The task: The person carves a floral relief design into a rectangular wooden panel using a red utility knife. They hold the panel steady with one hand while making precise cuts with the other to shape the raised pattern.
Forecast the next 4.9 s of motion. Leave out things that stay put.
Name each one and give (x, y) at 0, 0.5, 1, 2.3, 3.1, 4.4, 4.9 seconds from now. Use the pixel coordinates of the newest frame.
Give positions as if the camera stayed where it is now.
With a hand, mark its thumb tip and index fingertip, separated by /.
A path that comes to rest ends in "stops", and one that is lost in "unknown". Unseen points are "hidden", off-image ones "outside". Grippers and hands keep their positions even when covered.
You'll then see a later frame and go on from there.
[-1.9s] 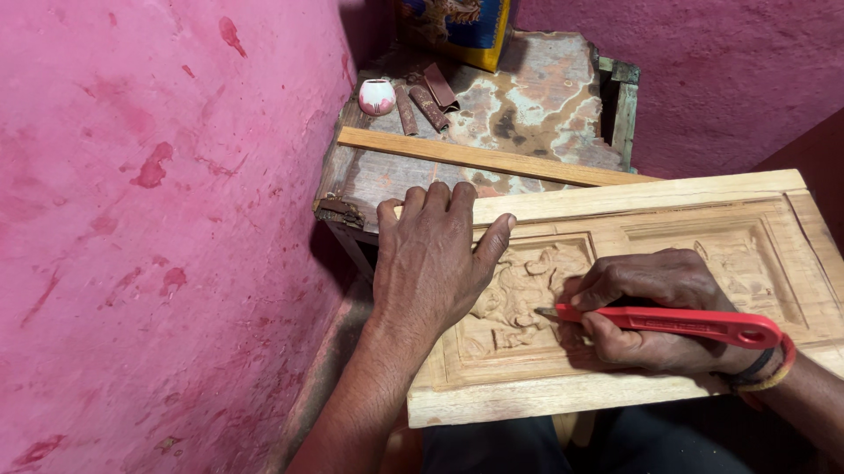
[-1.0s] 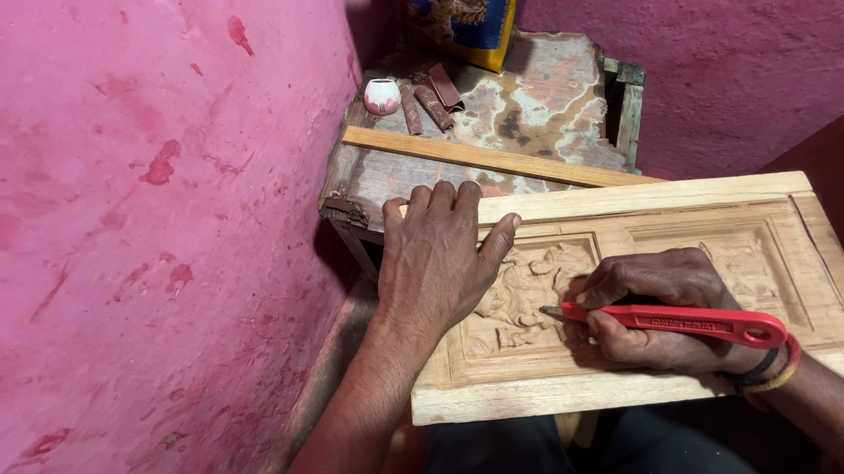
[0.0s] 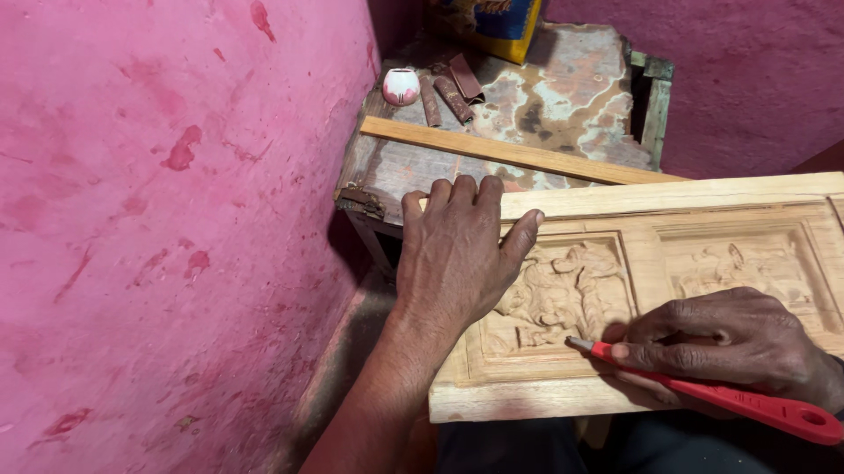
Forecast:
red utility knife: (705, 390) (704, 384) (707, 389) (810, 326) (745, 314) (713, 307) (711, 317)
carved wooden panel: (651, 296) (649, 296) (649, 298) outside outside (676, 298) (677, 304)
left hand: (535, 219)/(487, 186) (534, 219)/(487, 186) (535, 221)/(488, 189) (568, 326)/(561, 385) outside (572, 225)/(532, 192) (577, 226)/(532, 196)
right hand: (631, 372)/(610, 346) (627, 368)/(609, 339) (607, 360)/(607, 340) (696, 290)/(669, 291) (681, 302)/(657, 307) (658, 301)/(636, 296) (663, 319)/(631, 296)

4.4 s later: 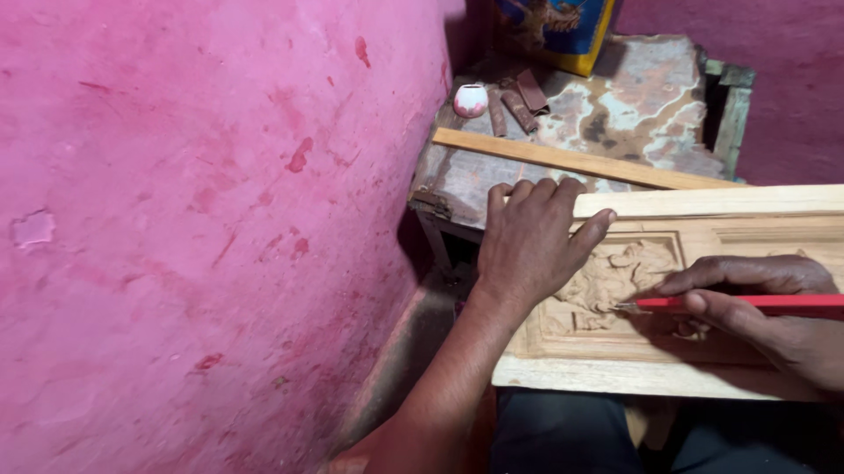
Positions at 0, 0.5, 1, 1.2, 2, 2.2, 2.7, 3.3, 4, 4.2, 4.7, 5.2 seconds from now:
red utility knife: (752, 304) (747, 311) (761, 290) (755, 280) (743, 253) (745, 256) (761, 270) (771, 260) (777, 252) (778, 239) (784, 226) (773, 234)
left hand: (610, 222)/(573, 194) (614, 222)/(573, 197) (606, 224)/(567, 205) (607, 218)/(561, 197) (571, 198)/(530, 198) (567, 200)/(527, 205) (570, 201)/(529, 207) (572, 201)/(531, 204) (568, 199)/(530, 203) stops
right hand: (696, 297)/(675, 293) (698, 311)/(669, 291) (708, 281)/(688, 281) (706, 274)/(688, 266) (698, 257)/(684, 254) (701, 255)/(687, 253) (731, 276)/(726, 271) (723, 263)/(721, 262) (728, 247)/(707, 247) (735, 252)/(720, 251) (736, 224)/(722, 228) (717, 231)/(705, 239)

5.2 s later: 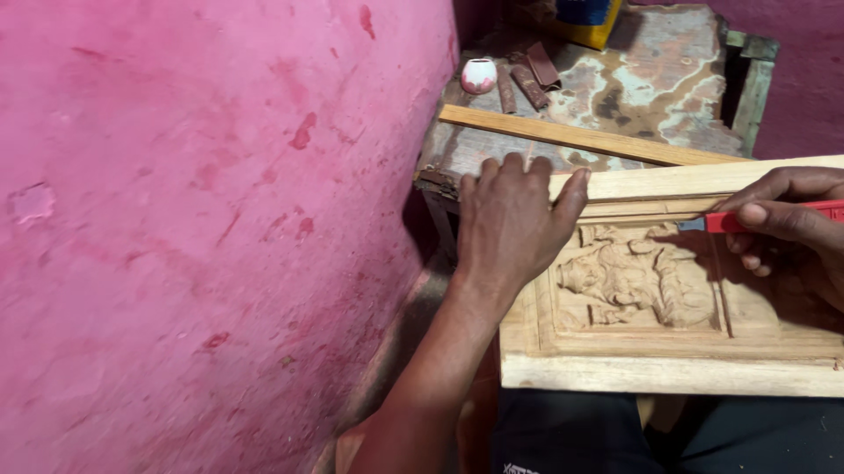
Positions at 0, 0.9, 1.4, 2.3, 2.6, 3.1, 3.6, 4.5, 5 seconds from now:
red utility knife: (804, 213) (740, 202) (765, 375) outside (818, 205) (818, 296) (840, 247) (835, 241) (832, 238)
left hand: (585, 174)/(542, 177) (729, 106)/(683, 98) (726, 127)/(681, 120) (680, 136)/(653, 132) (639, 127)/(604, 151) (604, 206)/(559, 175) (605, 204)/(565, 168) stops
right hand: (744, 210)/(729, 218) (704, 202)/(686, 209) (711, 188)/(691, 198) (761, 175)/(732, 188) (781, 180)/(751, 198) (751, 311)/(736, 296) (795, 252)/(772, 254) (782, 258)/(768, 255) (765, 253)/(752, 250)

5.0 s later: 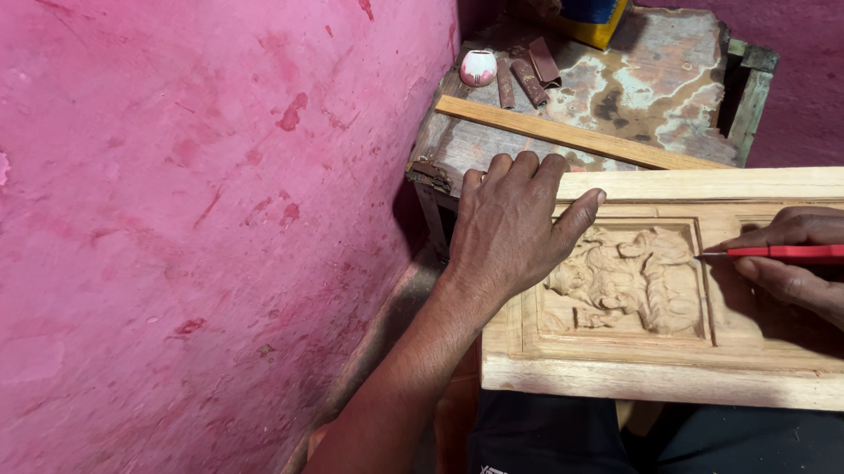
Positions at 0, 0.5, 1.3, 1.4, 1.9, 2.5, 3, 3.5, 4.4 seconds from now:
red utility knife: (815, 252) (816, 272) (819, 263) (815, 272) (813, 260) (813, 257) (814, 264) (813, 273) (817, 270)
right hand: (748, 264)/(736, 260) (748, 279)/(731, 272) (741, 277)/(728, 267) (742, 279)/(730, 268) (737, 277)/(729, 263) (738, 271)/(735, 267) (745, 272)/(740, 270) (728, 276)/(738, 275) (732, 271)/(728, 268)

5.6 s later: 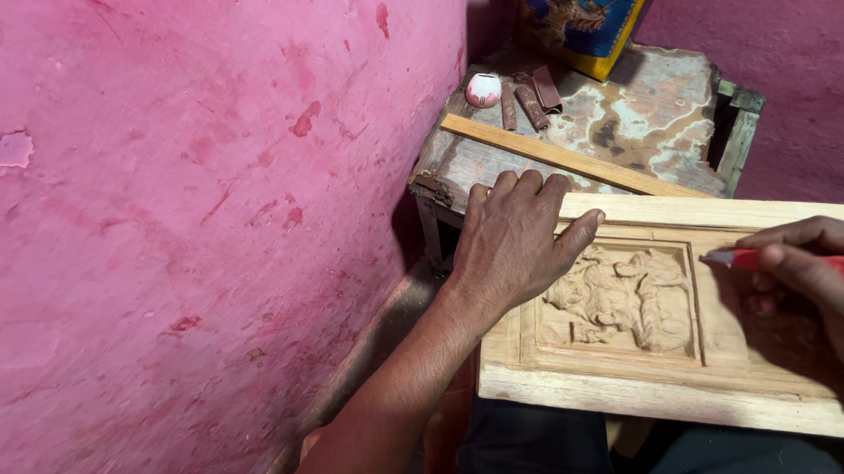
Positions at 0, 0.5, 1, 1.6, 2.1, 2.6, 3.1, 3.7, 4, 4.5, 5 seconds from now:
red utility knife: (820, 265) (803, 281) (801, 287) (809, 293) (816, 300) (780, 256) (809, 237) (806, 241) (799, 257) (795, 266) (796, 277)
left hand: (597, 223)/(556, 191) (595, 224)/(554, 196) (598, 224)/(556, 200) (598, 222)/(556, 198) (600, 225)/(558, 199) (596, 225)/(556, 198) (598, 224)/(560, 185) (598, 226)/(560, 187) (598, 226)/(560, 186) (598, 227)/(559, 186) (612, 240)/(557, 187)
right hand: (769, 256)/(761, 256) (737, 271)/(727, 257) (736, 267)/(732, 256) (741, 277)/(746, 261) (734, 284)/(733, 270) (744, 264)/(736, 269) (757, 237)/(754, 239) (750, 254)/(734, 253) (748, 260)/(734, 245) (739, 268)/(726, 257) (730, 282)/(718, 265)

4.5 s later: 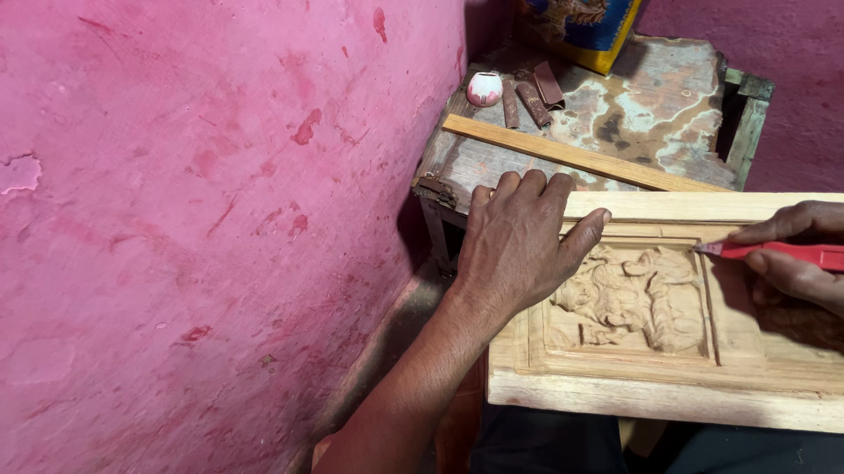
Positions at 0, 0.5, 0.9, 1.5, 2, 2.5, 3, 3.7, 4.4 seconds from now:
red utility knife: (811, 254) (812, 265) (806, 257) (802, 235) (801, 238) (792, 242) (799, 240) (788, 244) (790, 230)
left hand: (604, 222)/(563, 182) (619, 235)/(561, 182) (632, 250)/(559, 186) (617, 232)/(564, 189) (621, 247)/(561, 184) (624, 254)/(560, 183) (622, 252)/(560, 182) (617, 252)/(563, 185) (628, 252)/(564, 183)
right hand: (752, 258)/(739, 247) (744, 272)/(730, 255) (751, 265)/(757, 265) (746, 249)/(742, 243) (752, 249)/(741, 243) (731, 250)/(718, 240) (731, 249)/(723, 240) (720, 256)/(711, 243) (724, 240)/(716, 237)

